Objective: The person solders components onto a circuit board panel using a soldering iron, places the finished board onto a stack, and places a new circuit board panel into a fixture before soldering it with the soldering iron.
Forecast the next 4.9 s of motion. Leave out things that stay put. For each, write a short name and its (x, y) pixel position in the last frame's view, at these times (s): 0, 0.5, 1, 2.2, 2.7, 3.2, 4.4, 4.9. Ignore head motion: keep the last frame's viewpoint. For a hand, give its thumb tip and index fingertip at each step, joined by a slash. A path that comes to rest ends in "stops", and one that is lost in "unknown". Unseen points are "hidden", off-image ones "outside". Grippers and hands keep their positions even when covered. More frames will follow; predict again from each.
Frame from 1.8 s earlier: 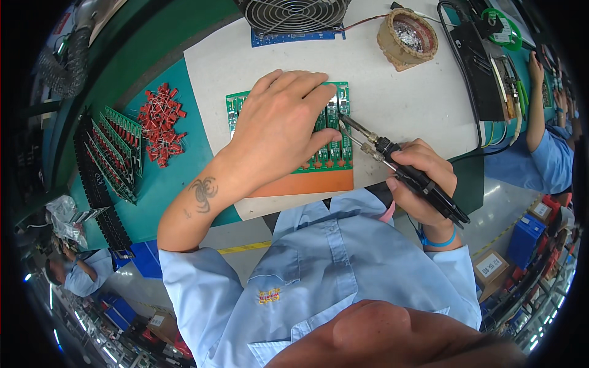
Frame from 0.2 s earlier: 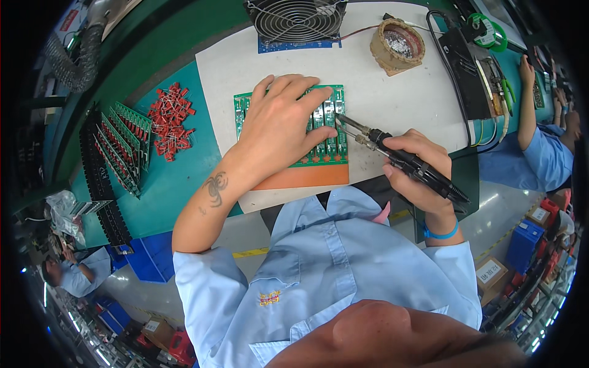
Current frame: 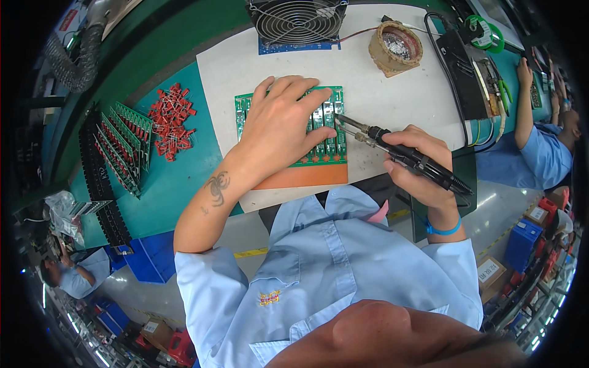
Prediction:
black soldering iron: (405, 155) (427, 140) (412, 161) (389, 163) (389, 162) (393, 163) (380, 160) (380, 158)
right hand: (389, 169)/(383, 139) (405, 162)/(405, 129) (399, 181)/(404, 152) (373, 177)/(367, 149) (374, 177)/(369, 147) (378, 177)/(374, 149) (365, 174)/(359, 146) (366, 172)/(362, 143)

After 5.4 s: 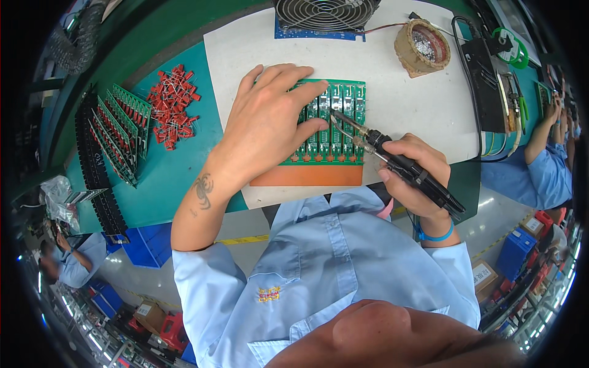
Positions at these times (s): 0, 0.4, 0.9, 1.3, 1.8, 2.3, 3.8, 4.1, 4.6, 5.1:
black soldering iron: (399, 162) (405, 168) (390, 161) (390, 159) (390, 159) (390, 160) (380, 157) (380, 159) (450, 110) (379, 165)
left hand: (315, 120)/(319, 88) (314, 119)/(318, 86) (301, 118)/(306, 87) (301, 118)/(307, 87) (300, 118)/(306, 87) (300, 117)/(306, 86) (288, 116)/(296, 89) (288, 116)/(296, 89) (287, 116)/(293, 90) (283, 119)/(290, 87)
right hand: (382, 175)/(382, 147) (387, 185)/(390, 154) (372, 175)/(372, 145) (372, 174)/(372, 145) (372, 175)/(371, 146) (373, 176)/(372, 146) (361, 172)/(360, 144) (361, 173)/(360, 145) (419, 129)/(441, 102) (365, 182)/(367, 153)

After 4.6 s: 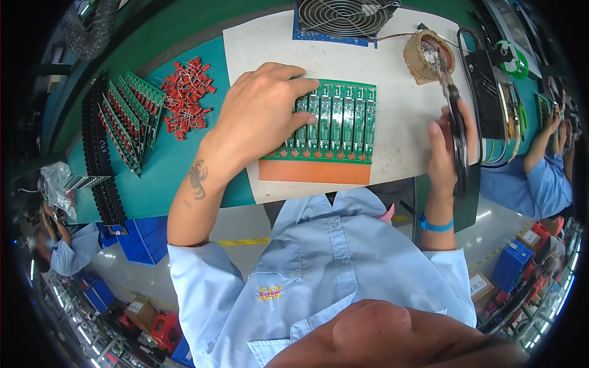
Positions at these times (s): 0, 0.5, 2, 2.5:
black soldering iron: (454, 115) (387, 165) (377, 153) (388, 157)
right hand: (424, 133)/(445, 108) (372, 181)/(376, 152) (359, 167)/(360, 140) (370, 171)/(372, 143)

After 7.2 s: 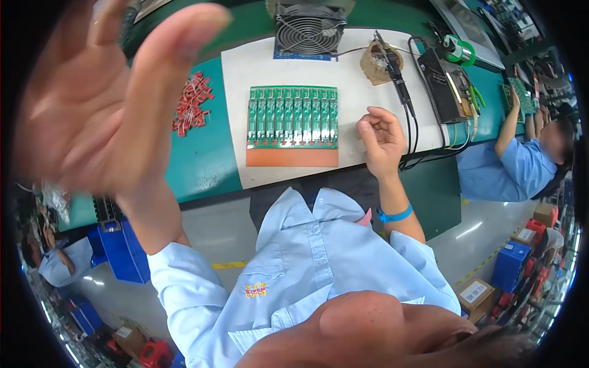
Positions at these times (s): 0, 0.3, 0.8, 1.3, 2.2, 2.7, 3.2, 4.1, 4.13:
black soldering iron: (396, 74) (396, 74) (396, 74) (396, 74) (407, 106) (395, 113) (347, 146) (337, 143) (336, 143)
right hand: (355, 128)/(364, 109) (357, 122)/(360, 105) (354, 121)/(356, 101) (402, 95)/(397, 83) (408, 118)/(417, 103) (393, 131)/(396, 114) (345, 173)/(343, 149) (333, 166)/(329, 140) (333, 166)/(329, 140)

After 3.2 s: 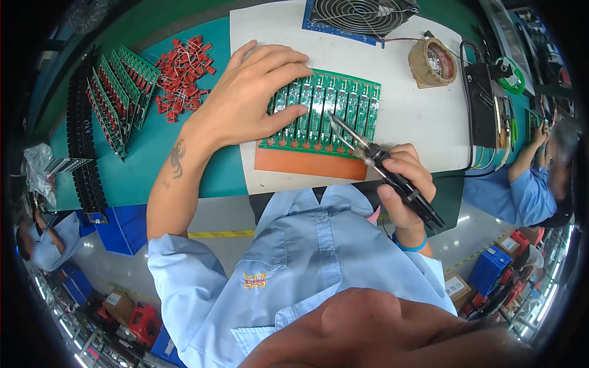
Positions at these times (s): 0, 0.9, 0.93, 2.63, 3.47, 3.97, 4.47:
black soldering iron: (387, 170) (375, 162) (374, 162) (379, 149) (425, 167) (375, 157) (372, 155)
right hand: (373, 193)/(379, 167) (360, 179)/(364, 152) (360, 179)/(363, 152) (366, 169)/(366, 138) (420, 181)/(431, 150) (358, 167)/(363, 142) (356, 167)/(360, 140)

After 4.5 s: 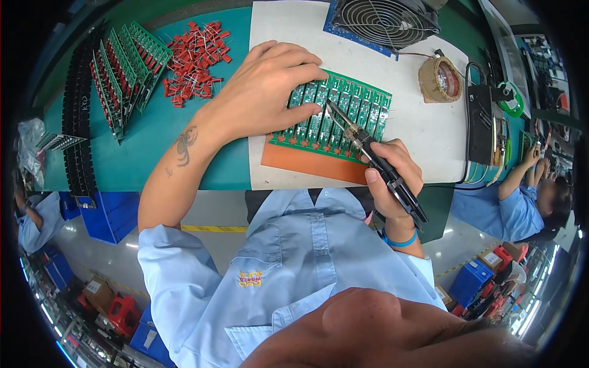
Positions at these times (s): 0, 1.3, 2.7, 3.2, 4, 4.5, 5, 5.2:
black soldering iron: (379, 161) (374, 157) (373, 156) (373, 157) (378, 164) (448, 149) (396, 153) (406, 166)
orange fixture plate: (315, 164) (315, 164) (315, 164) (315, 164) (315, 164) (316, 163) (333, 159) (336, 160)
right hand: (360, 171)/(368, 146) (354, 170)/(361, 143) (352, 167)/(360, 141) (352, 168)/(359, 142) (359, 173)/(369, 146) (412, 155)/(448, 132) (356, 175)/(392, 145) (374, 178)/(405, 150)

